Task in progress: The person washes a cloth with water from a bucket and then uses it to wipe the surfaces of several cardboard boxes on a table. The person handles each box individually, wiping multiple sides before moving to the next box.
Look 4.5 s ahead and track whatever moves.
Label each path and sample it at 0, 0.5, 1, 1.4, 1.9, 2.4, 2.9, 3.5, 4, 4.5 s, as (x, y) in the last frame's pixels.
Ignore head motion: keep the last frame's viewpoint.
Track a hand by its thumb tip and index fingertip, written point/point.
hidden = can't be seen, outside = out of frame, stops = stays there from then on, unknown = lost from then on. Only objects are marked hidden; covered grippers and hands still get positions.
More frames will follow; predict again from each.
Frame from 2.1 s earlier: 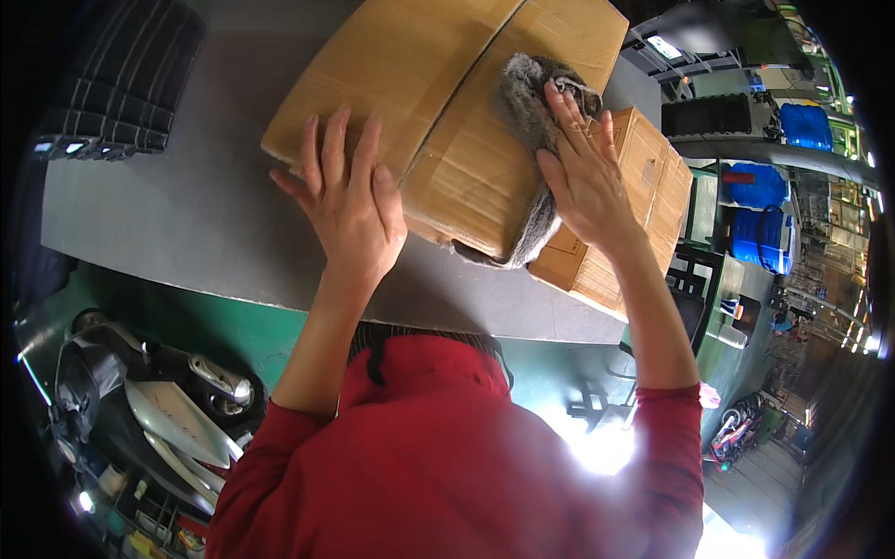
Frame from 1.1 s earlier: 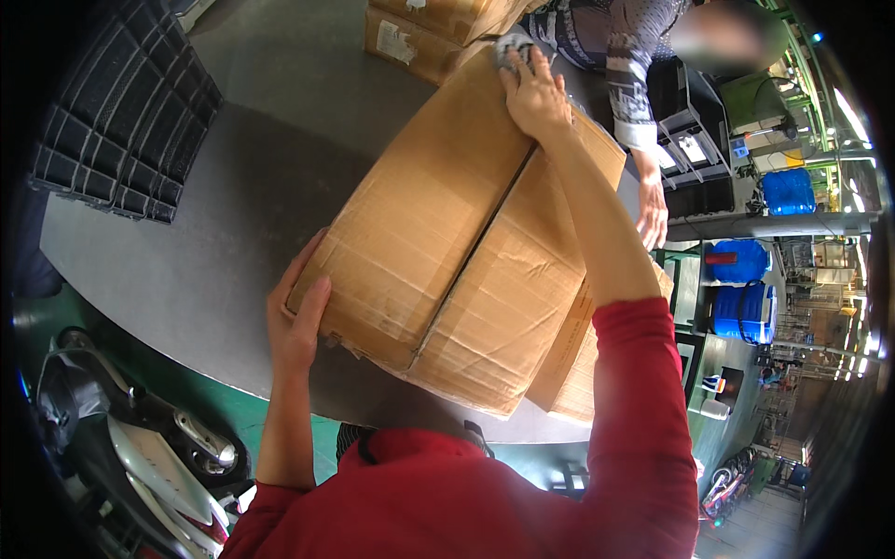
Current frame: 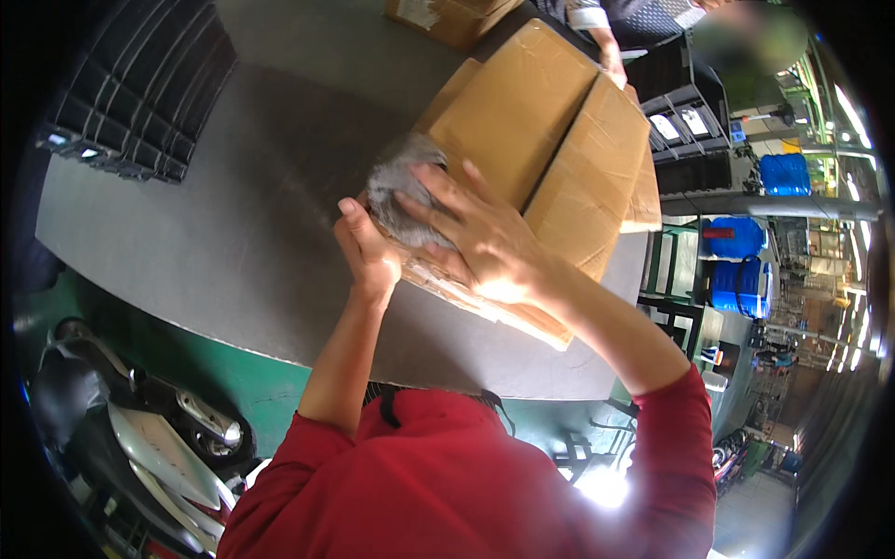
grey cloth: (403, 189) (478, 82) (502, 317) (485, 347) (454, 404) (577, 299) (550, 204) (417, 273) (373, 256) (379, 132)
cardboard box with white label: (524, 182) (553, 188) (514, 170) (403, 213) (455, 288) (695, 174) (591, 94) (588, 85) stops
creased cardboard box: (454, 87) (454, 87) (411, 268) (380, 260) (348, 252) (321, 245) (321, 245) (341, 239) (371, 247) (380, 250)
left hand: (339, 202)/(391, 174) (342, 195)/(395, 166) (360, 195)/(356, 189) (273, 286)/(279, 267) (214, 278)/(254, 259) (462, 82)/(465, 82) (501, 71)/(491, 59) (264, 212)/(241, 186) (293, 253)/(261, 220) (299, 253)/(266, 217)
right hand: (433, 250)/(403, 195) (469, 150)/(459, 115) (504, 275)/(503, 263) (437, 314)/(439, 288) (474, 392)/(481, 324) (603, 300)/(622, 244) (563, 192)/(571, 167) (431, 321)/(413, 301) (392, 286)/(382, 279) (389, 170)/(381, 146)

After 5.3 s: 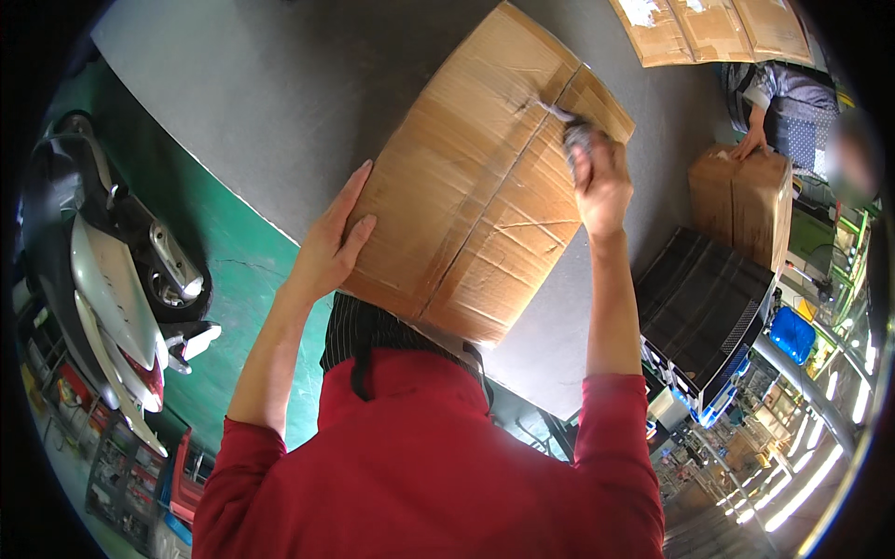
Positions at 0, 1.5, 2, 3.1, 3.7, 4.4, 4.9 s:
grey cloth: (576, 137) (471, 107) (448, 163) (387, 275) (479, 341) (545, 263) (586, 210)
creased cardboard box: (482, 189) (497, 178) (500, 178) (485, 195) (468, 214) (456, 222) (472, 225)
left hand: (373, 218)/(365, 169) (379, 225)/(375, 174) (377, 224)/(372, 173) (446, 86)/(434, 43) (452, 123)/(415, 59) (462, 154)/(435, 77) (456, 147)/(420, 73)
right hand: (569, 141)/(576, 130) (470, 97)/(493, 87) (436, 169)/(455, 147) (394, 303)/(393, 301) (464, 349)/(469, 347) (594, 185)/(601, 185) (569, 210)/(577, 211)

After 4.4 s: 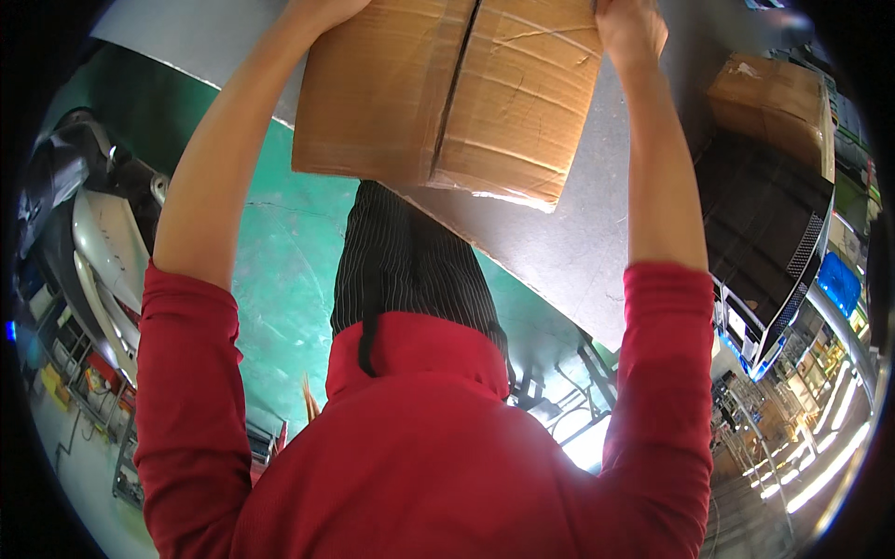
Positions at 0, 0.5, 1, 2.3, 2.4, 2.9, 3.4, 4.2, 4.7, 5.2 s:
grey cloth: (551, 62) (591, 14) outside outside outside outside (586, 182) (660, 128) (624, 59) hidden
creased cardboard box: (450, 87) (466, 83) (470, 39) (462, 24) (466, 23) (470, 33) (467, 34) (707, 17) (844, 179) (844, 179)
left hand: outside outside outside outside outside outside (327, 17)/(334, 9) outside unknown
right hand: outside (570, 14)/(582, 19) outside outside outside outside (568, 176)/(580, 164) (669, 129)/(692, 133) (640, 32)/(633, 22) unknown

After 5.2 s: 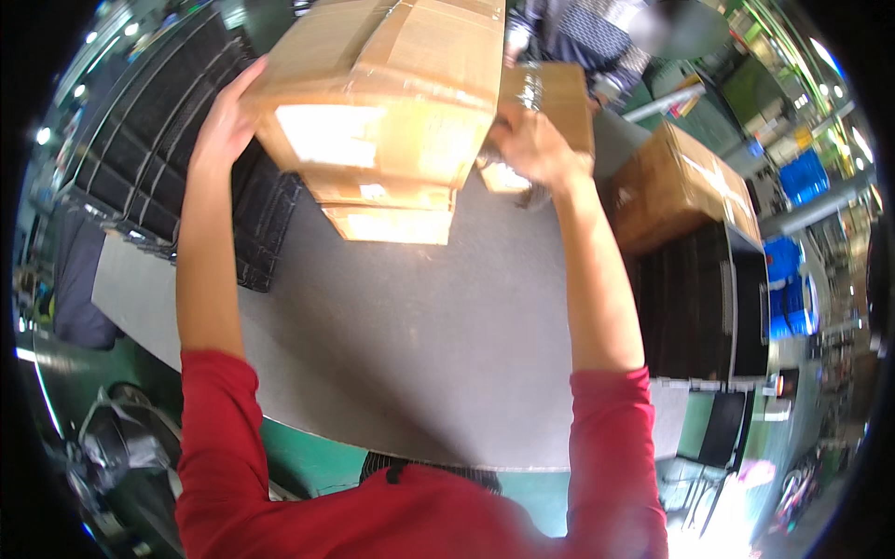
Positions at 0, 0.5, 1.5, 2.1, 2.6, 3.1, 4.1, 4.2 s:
grey cloth: (520, 175) (559, 489) (548, 432) (584, 420) (539, 330) (513, 351) (503, 387) (532, 339)
taped Trimmers cardboard box: (385, 84) (548, 338) (553, 374) (552, 386) (548, 379) (555, 382) stops
left hand: (268, 66)/(287, 64) (456, 375)/(468, 344) (493, 408)/(497, 375) (495, 408)/(499, 375) (476, 406)/(466, 374) (477, 412)/(470, 380) (434, 407)/(457, 392) (442, 402)/(452, 389)
right hand: (508, 136)/(503, 105) (563, 456)/(570, 437) (556, 427)/(559, 404) (568, 445)/(569, 430) (520, 365)/(524, 337) (503, 369)/(501, 347) (457, 414)/(461, 395) (470, 362)/(475, 342)

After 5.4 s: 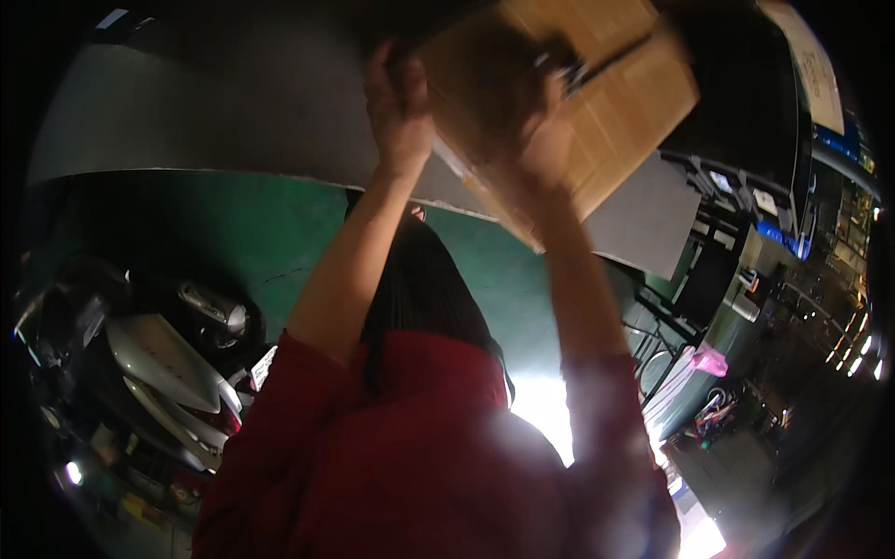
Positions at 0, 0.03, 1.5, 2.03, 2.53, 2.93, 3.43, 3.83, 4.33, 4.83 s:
grey cloth: (557, 73) (517, 89) (688, 51) (681, 90) (631, 115) (650, 158) (607, 123) (822, 140) hidden (837, 134)
taped Trimmers cardboard box: (559, 112) (555, 97) (581, 72) (585, 75) (563, 98) (579, 84) (504, 40) hidden hidden hidden
left hand: (413, 71)/(396, 51) (411, 63)/(402, 48) (381, 86)/(391, 71) (368, 87)/(373, 74) (371, 78)/(376, 67) (370, 68)/(385, 52) (255, 25)/(292, 20) unknown
right hand: (508, 104)/(520, 65) (468, 121)/(475, 79) (675, 64)/(679, 54) (663, 89)/(677, 82) (579, 111)/(592, 92) (641, 164)/(656, 157) (599, 118)/(636, 87) unknown

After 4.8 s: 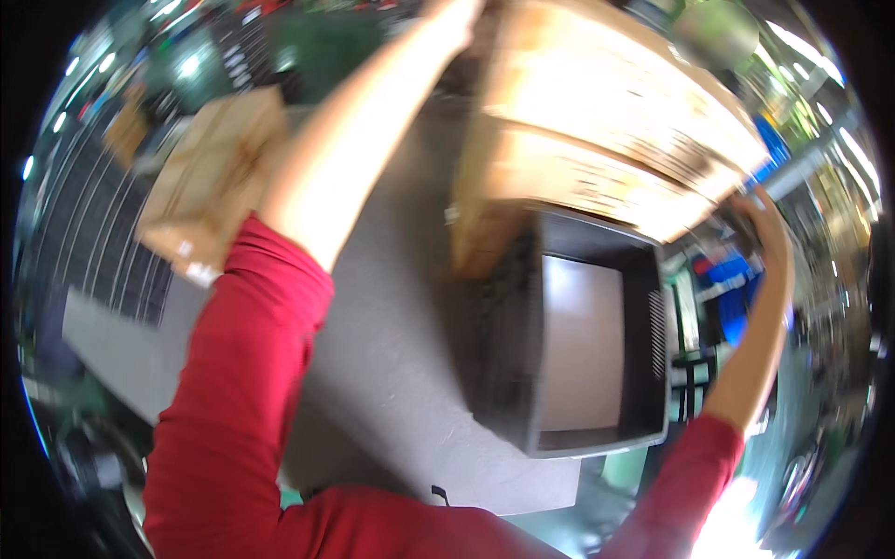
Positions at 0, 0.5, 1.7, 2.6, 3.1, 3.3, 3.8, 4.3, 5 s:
grey cloth: (730, 224) (322, 286) (420, 470) (405, 336) (425, 331) (388, 348) (334, 321) (262, 371) (389, 390)
taped Trimmers cardboard box: (622, 91) (396, 32) hidden hidden hidden hidden hidden hidden hidden
cardboard box with brown tape: (210, 175) (233, 172) (382, 368) (371, 410) (370, 406) (368, 402) (388, 401) (376, 387) (378, 382)
left hand: outside (153, 176)/(148, 178) (264, 373)/(256, 350) (268, 359)/(252, 335) (263, 357)/(251, 339) (266, 355)/(254, 338) (262, 357)/(264, 337) (297, 414)/(280, 378) (275, 392)/(276, 378)
right hand: (738, 201)/(746, 186) (299, 274)/(303, 207) (410, 450)/(431, 430) (421, 346)/(412, 331) (410, 329)/(427, 308) (356, 369)/(372, 340) (322, 377)/(322, 353) (273, 392)/(258, 371) (366, 412)/(366, 386)

